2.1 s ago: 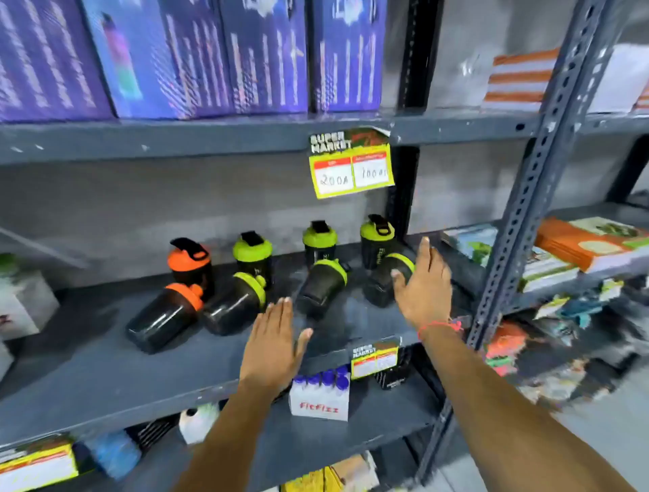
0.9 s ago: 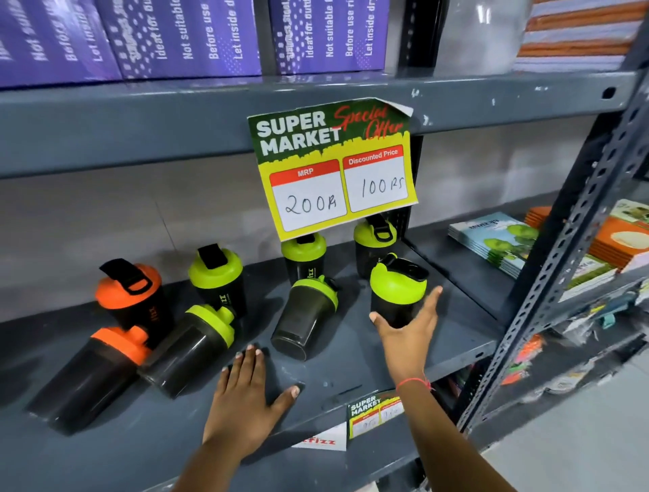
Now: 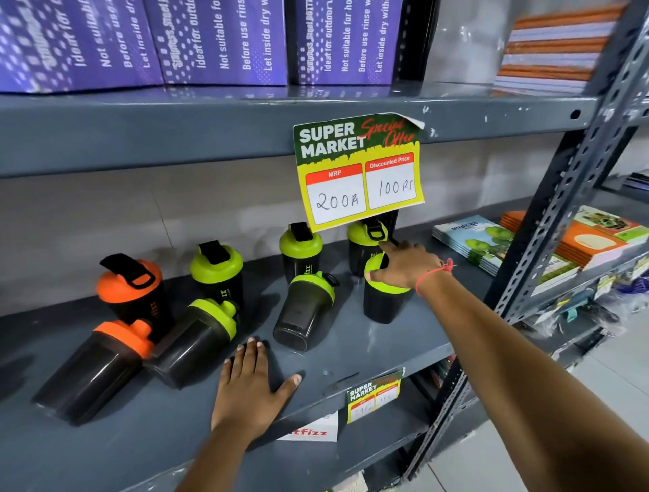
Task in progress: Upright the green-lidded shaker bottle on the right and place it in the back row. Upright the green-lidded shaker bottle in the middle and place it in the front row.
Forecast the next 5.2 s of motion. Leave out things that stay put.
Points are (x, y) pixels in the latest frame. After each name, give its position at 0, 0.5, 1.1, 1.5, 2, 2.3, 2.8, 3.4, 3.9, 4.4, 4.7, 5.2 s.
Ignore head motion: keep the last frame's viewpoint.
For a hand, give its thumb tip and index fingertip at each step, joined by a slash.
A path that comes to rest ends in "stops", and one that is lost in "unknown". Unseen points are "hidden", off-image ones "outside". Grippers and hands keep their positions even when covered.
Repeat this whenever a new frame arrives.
green-lidded black shaker bottle: (386, 291) (388, 288) (394, 287) (397, 281) stops
green-lidded black shaker bottle: (305, 310) (305, 310) (305, 310) (305, 310) (322, 297) (326, 302) (324, 309) (328, 311) (325, 306) stops
left hand: (295, 370)/(255, 333) (295, 372)/(255, 333) (296, 376)/(256, 335) (285, 376)/(253, 337) (283, 375)/(253, 337) (283, 376)/(255, 337) (284, 375)/(253, 337) (284, 375)/(254, 337) (282, 376)/(254, 338) (282, 376)/(254, 339) (275, 382)/(246, 348) (160, 443)/(144, 398)
right hand: (367, 277)/(379, 242) (375, 287)/(383, 249) (385, 280)/(393, 253) (321, 252)/(356, 232) (297, 310)/(357, 270) (301, 321)/(361, 276) (304, 311)/(304, 266) (320, 307)/(314, 275) (302, 302)/(317, 257) (306, 303)/(309, 268) (299, 295)/(316, 260) (183, 311)/(227, 279)

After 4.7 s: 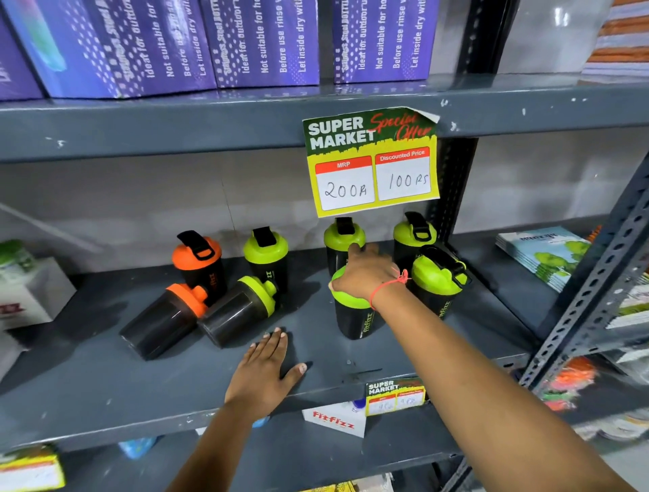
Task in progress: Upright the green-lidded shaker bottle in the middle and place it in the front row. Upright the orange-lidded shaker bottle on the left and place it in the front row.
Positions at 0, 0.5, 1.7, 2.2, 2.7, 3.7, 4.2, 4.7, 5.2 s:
green-lidded black shaker bottle: (238, 310) (235, 313) (236, 318) (253, 325) (265, 321) (276, 317) stops
orange-lidded black shaker bottle: (164, 321) (164, 321) (164, 321) (164, 321) (164, 321) (163, 320) (157, 325) (148, 332) (152, 340)
left hand: (302, 360)/(282, 325) (203, 388)/(197, 350) (210, 390)/(204, 345) (209, 388)/(202, 343) (208, 387)/(201, 343) (120, 410)/(116, 365) stops
right hand: (332, 284)/(354, 253) (231, 281)/(271, 260) (258, 295)/(271, 259) (247, 304)/(268, 288) (255, 317)/(249, 268) (152, 295)/(221, 288) (144, 344)/(180, 289) (179, 294)/(147, 282) (123, 313)/(153, 266)

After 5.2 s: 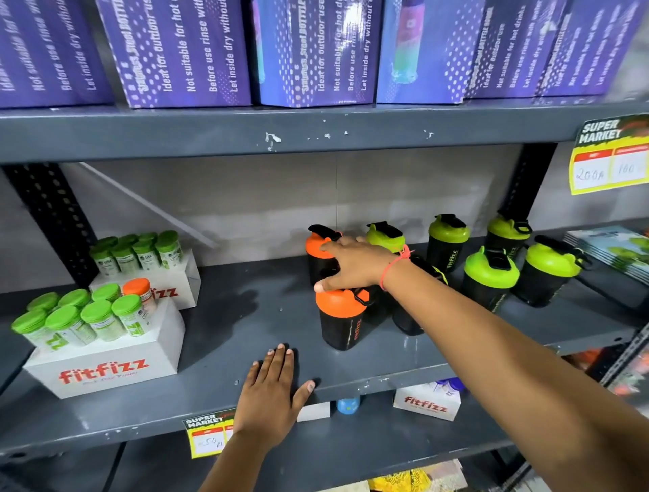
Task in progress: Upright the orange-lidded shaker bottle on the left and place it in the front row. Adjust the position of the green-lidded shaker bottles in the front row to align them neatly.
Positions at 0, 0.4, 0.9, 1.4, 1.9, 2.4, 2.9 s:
left hand: (309, 378)/(288, 341) (310, 377)/(288, 342) (341, 354)/(329, 320) (365, 358)/(371, 346) (406, 330)/(395, 305) (478, 293)/(466, 294) (501, 310)/(517, 311)
right hand: (319, 288)/(322, 251) (337, 308)/(323, 265) (366, 348)/(352, 318) (439, 351)/(433, 327) (437, 338)/(422, 310) (501, 324)/(491, 294) (545, 323)/(557, 300)

